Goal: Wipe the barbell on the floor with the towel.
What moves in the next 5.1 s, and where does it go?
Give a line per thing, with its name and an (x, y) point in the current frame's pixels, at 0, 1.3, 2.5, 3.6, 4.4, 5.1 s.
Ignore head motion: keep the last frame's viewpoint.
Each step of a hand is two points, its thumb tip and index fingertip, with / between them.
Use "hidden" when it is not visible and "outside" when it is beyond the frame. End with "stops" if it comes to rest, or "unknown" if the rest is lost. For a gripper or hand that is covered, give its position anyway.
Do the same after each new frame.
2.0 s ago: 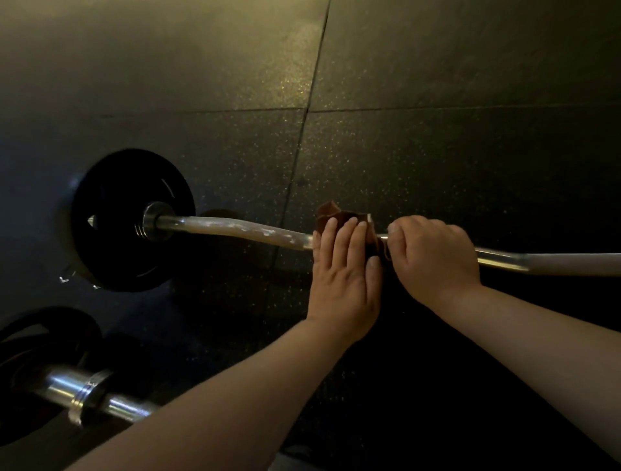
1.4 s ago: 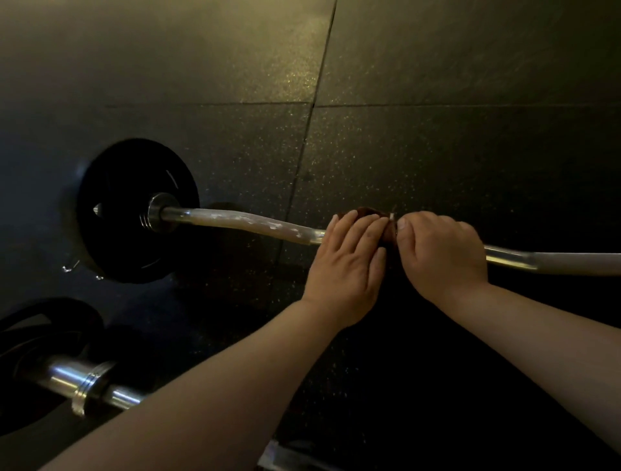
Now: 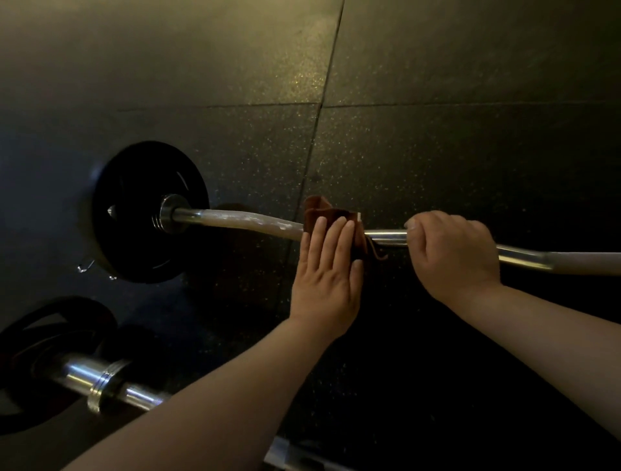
dark red towel: (333, 219) (351, 223) (467, 246) (324, 225) stops
left hand: (355, 260)/(344, 222) (381, 231)/(368, 222) (456, 263)/(464, 225) (329, 249)/(329, 225) (326, 242)/(322, 221) (320, 225)/(313, 225)
right hand: (412, 218)/(414, 236) (416, 230)/(417, 229) (519, 250)/(506, 245) (352, 222)/(359, 228) (322, 211)/(338, 227) (331, 213)/(343, 223)

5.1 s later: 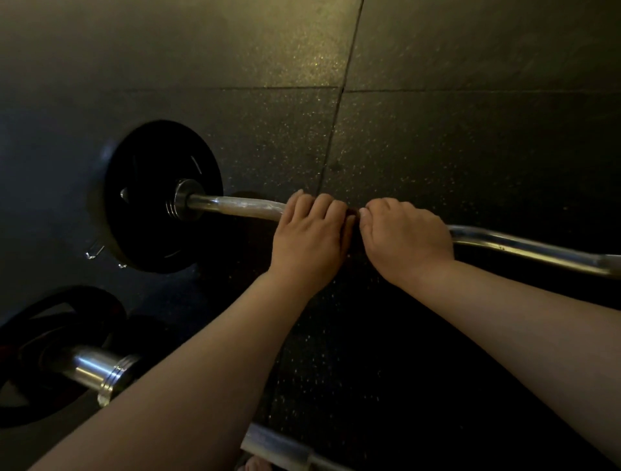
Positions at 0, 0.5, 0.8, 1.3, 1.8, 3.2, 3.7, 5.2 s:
dark red towel: (349, 218) (324, 206) (338, 212) (322, 205) (325, 204) (287, 189) (289, 189) (266, 182)
left hand: (347, 218)/(338, 218) (352, 234)/(343, 212) (342, 208)/(333, 207) (314, 197)/(315, 196) (318, 197)/(316, 199) (300, 207)/(303, 193) (315, 224)/(315, 195) (261, 184)/(269, 187)
right hand: (360, 205)/(371, 216) (358, 213)/(368, 222) (359, 210)/(368, 220) (358, 222)/(367, 224) (357, 223)/(367, 226) (352, 227)/(360, 225) (348, 223)/(360, 238) (327, 205)/(343, 230)

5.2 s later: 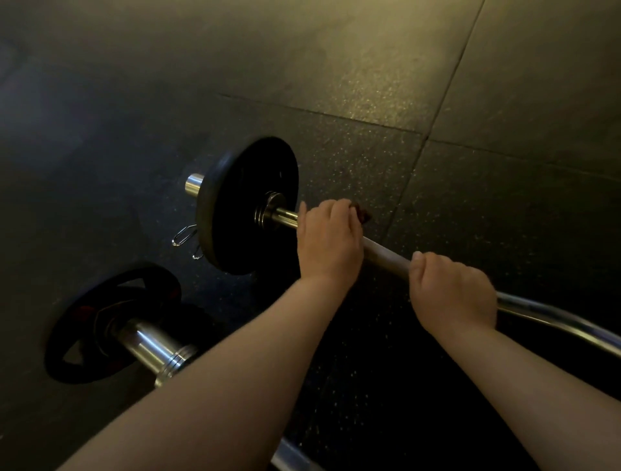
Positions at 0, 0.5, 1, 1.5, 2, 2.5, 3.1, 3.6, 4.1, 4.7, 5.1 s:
dark red towel: (355, 213) (347, 212) (367, 224) (389, 232) (399, 239) (424, 252) (426, 254) (429, 255) (408, 243) (396, 233) (400, 240)
left hand: (352, 214)/(355, 217) (338, 202)/(339, 219) (389, 242)/(385, 234) (406, 252)/(404, 246) (410, 264)/(406, 249) (426, 252)/(410, 253) (432, 254)/(414, 256) (434, 267)/(419, 258) (414, 291)/(412, 256) (397, 228)/(386, 237) (414, 283)/(412, 253)
right hand: (413, 249)/(420, 277) (414, 249)/(421, 277) (411, 258)/(423, 276) (432, 258)/(442, 283) (429, 255)/(439, 275) (430, 260)/(437, 274) (430, 274)/(439, 272) (431, 268)/(438, 274) (430, 261)/(439, 278) (429, 264)/(439, 276) (430, 256)/(439, 277)

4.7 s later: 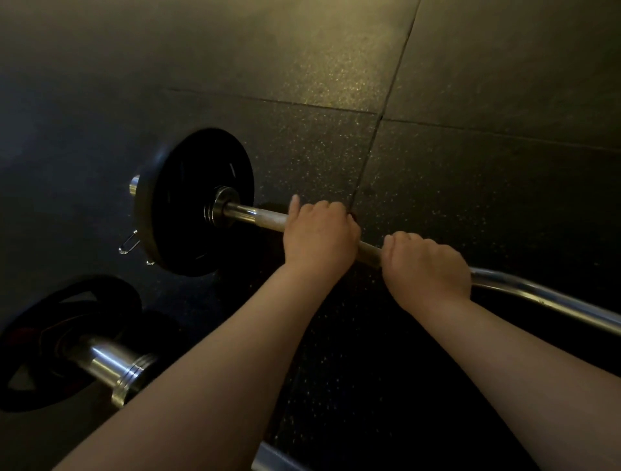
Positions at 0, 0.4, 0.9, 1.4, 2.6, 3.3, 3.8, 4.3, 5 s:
dark red towel: (349, 216) (353, 223) (367, 225) (345, 221) (270, 200) (254, 197) (262, 197) (260, 195) (271, 200)
left hand: (349, 211)/(341, 222) (369, 264)/(366, 234) (366, 227)/(360, 229) (362, 253)/(359, 229) (281, 219)/(279, 203) (264, 225)/(256, 201) (265, 201)/(268, 195) (260, 200)/(265, 193) (268, 206)/(271, 198)
right hand: (383, 244)/(395, 254) (384, 235)/(394, 256) (384, 235)/(394, 255) (382, 236)/(393, 257) (361, 231)/(371, 255) stops

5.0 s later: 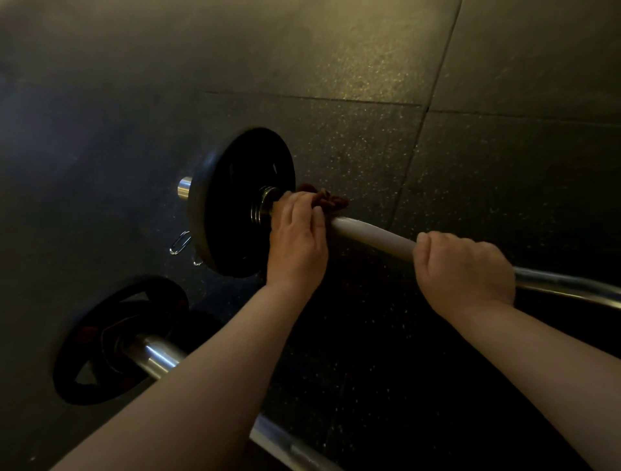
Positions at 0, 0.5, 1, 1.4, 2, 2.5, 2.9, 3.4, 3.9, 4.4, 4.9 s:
dark red towel: (318, 200) (332, 202) (335, 202) (355, 207) (360, 209) (342, 205) (326, 202) (320, 202) (306, 200) (319, 202) (345, 207)
left hand: (316, 207)/(317, 198) (334, 213)/(334, 200) (335, 215)/(332, 200) (352, 219)/(349, 207) (362, 227)/(356, 208) (338, 224)/(335, 203) (319, 216)/(318, 199) (313, 205)/(311, 198) (307, 221)/(304, 196) (317, 206)/(319, 205) (339, 225)/(340, 205)
right hand: (418, 230)/(428, 258) (416, 233)/(427, 256) (416, 238)/(427, 254) (416, 229)/(428, 259) (415, 229)/(423, 241) (409, 241)/(415, 247) (405, 227)/(412, 253) stops

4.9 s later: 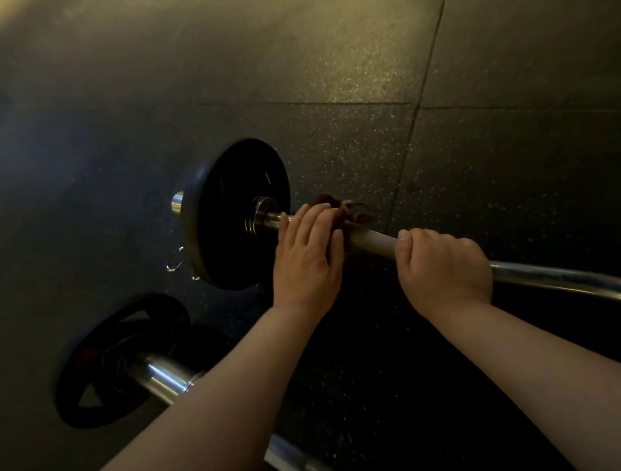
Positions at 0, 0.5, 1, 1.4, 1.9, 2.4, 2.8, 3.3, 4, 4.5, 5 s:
dark red towel: (340, 213) (346, 211) (358, 216) (368, 221) (295, 207) (290, 205) (329, 208) (322, 206) (339, 209) (349, 213) (370, 216)
left hand: (335, 232)/(335, 211) (341, 214)/(340, 215) (363, 212)/(350, 230) (370, 242)/(364, 223) (288, 218)/(287, 201) (292, 232)/(284, 209) (320, 200)/(322, 215) (314, 201)/(318, 207) (334, 212)/(332, 208) (347, 229)/(340, 210) (375, 230)/(367, 220)

